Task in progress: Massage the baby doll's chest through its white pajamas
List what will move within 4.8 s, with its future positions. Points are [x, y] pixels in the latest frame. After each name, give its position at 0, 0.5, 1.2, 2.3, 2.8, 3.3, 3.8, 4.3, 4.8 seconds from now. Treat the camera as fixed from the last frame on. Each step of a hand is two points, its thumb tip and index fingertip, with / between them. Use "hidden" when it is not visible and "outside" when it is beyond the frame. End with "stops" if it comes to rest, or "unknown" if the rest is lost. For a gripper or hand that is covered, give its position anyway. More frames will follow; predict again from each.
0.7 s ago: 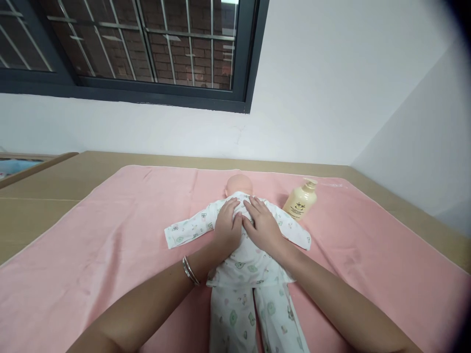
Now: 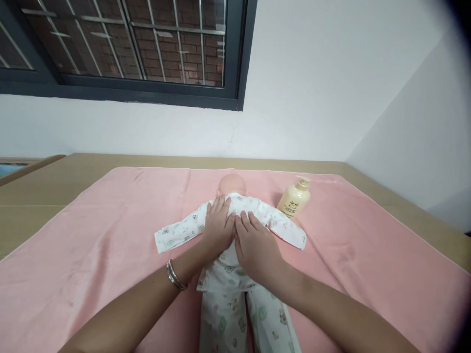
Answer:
left hand: [232, 213]/[231, 198] [240, 226]/[239, 209] [234, 215]/[233, 201] [237, 225]/[239, 209] [231, 207]/[228, 197] [233, 217]/[235, 205] [232, 218]/[232, 203] stops
right hand: [238, 233]/[236, 215] [241, 209]/[244, 195] [242, 212]/[242, 200] [245, 207]/[246, 195] [244, 219]/[240, 204] [246, 213]/[239, 211] [244, 214]/[245, 198] [244, 214]/[245, 199] [239, 216]/[233, 202]

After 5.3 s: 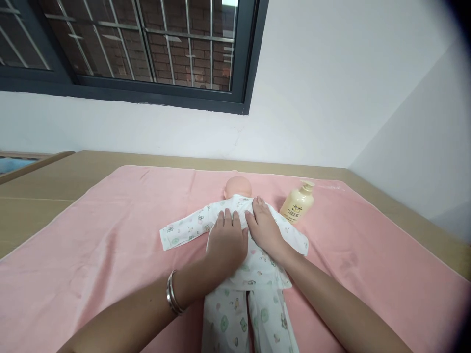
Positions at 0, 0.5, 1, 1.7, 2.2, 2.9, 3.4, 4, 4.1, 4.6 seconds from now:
left hand: [244, 228]/[239, 213] [237, 212]/[234, 199] [237, 216]/[235, 203] [237, 217]/[233, 202] [238, 216]/[233, 203] [236, 213]/[233, 199] [241, 222]/[236, 210] [235, 212]/[234, 202] [235, 214]/[233, 203] [234, 215]/[232, 206]
right hand: [247, 211]/[252, 199] [247, 221]/[245, 206] [247, 215]/[250, 202] [246, 215]/[249, 200] [247, 216]/[249, 201] [243, 223]/[247, 208] [248, 214]/[250, 200] [249, 215]/[243, 215] [249, 215]/[244, 209] [248, 214]/[244, 206]

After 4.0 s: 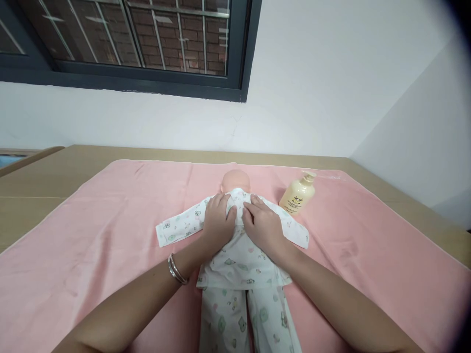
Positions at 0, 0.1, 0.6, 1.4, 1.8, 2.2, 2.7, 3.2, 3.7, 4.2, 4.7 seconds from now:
right hand: [248, 209]/[242, 209] [247, 209]/[242, 203] [246, 208]/[242, 200] [245, 207]/[243, 195] [245, 208]/[242, 196] [245, 209]/[243, 197] [245, 210]/[243, 197] [245, 210]/[243, 198] [245, 209]/[243, 196] [245, 204]/[245, 192] [245, 207]/[243, 196]

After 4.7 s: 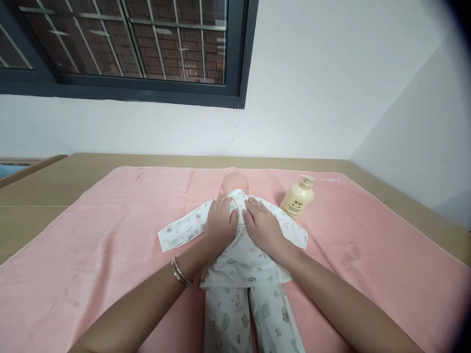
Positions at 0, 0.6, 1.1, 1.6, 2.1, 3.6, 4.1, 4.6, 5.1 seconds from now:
left hand: [234, 209]/[234, 200] [233, 210]/[234, 201] [234, 210]/[234, 200] [233, 210]/[234, 200] [234, 212]/[236, 205] [229, 211]/[225, 196] [229, 212]/[225, 196] [257, 247]/[257, 225] [282, 164]/[289, 169]
right hand: [245, 212]/[243, 201] [247, 210]/[243, 198] [246, 210]/[244, 198] [247, 210]/[244, 198] [246, 209]/[245, 196] [237, 221]/[234, 203] [242, 216]/[238, 199] [279, 200]/[277, 183] [313, 186]/[305, 169]

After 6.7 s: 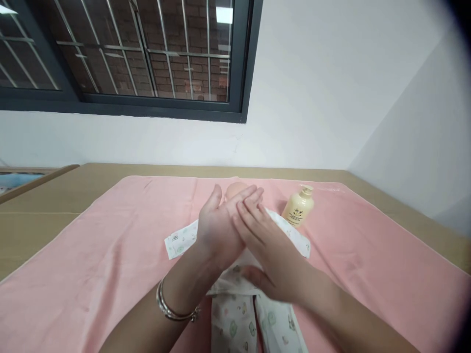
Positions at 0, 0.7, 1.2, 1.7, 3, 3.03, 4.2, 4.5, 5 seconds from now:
left hand: [223, 185]/[260, 187] [285, 250]/[297, 232] [227, 222]/[253, 204] unknown
right hand: [236, 274]/[233, 217] [293, 233]/[294, 187] outside/[248, 275] [297, 253]/[275, 200] [245, 228]/[243, 210] [243, 233]/[240, 214] [250, 221]/[249, 211] [251, 214]/[252, 204] [251, 220]/[251, 212]

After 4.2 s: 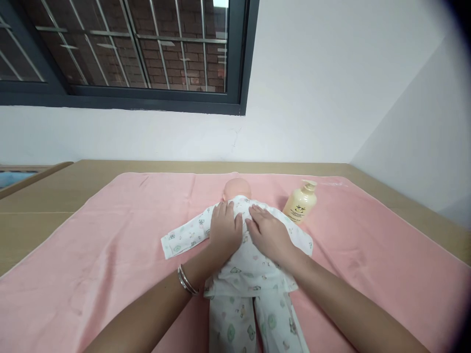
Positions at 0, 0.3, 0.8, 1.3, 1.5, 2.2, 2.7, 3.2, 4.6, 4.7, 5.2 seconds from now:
left hand: [238, 214]/[237, 203] [242, 224]/[247, 218] [241, 213]/[239, 204] [241, 214]/[239, 202] [241, 214]/[238, 203] [238, 218]/[239, 211] [237, 214]/[234, 203] [237, 214]/[235, 203] [236, 212]/[234, 203] [236, 215]/[237, 203] [236, 216]/[239, 204]

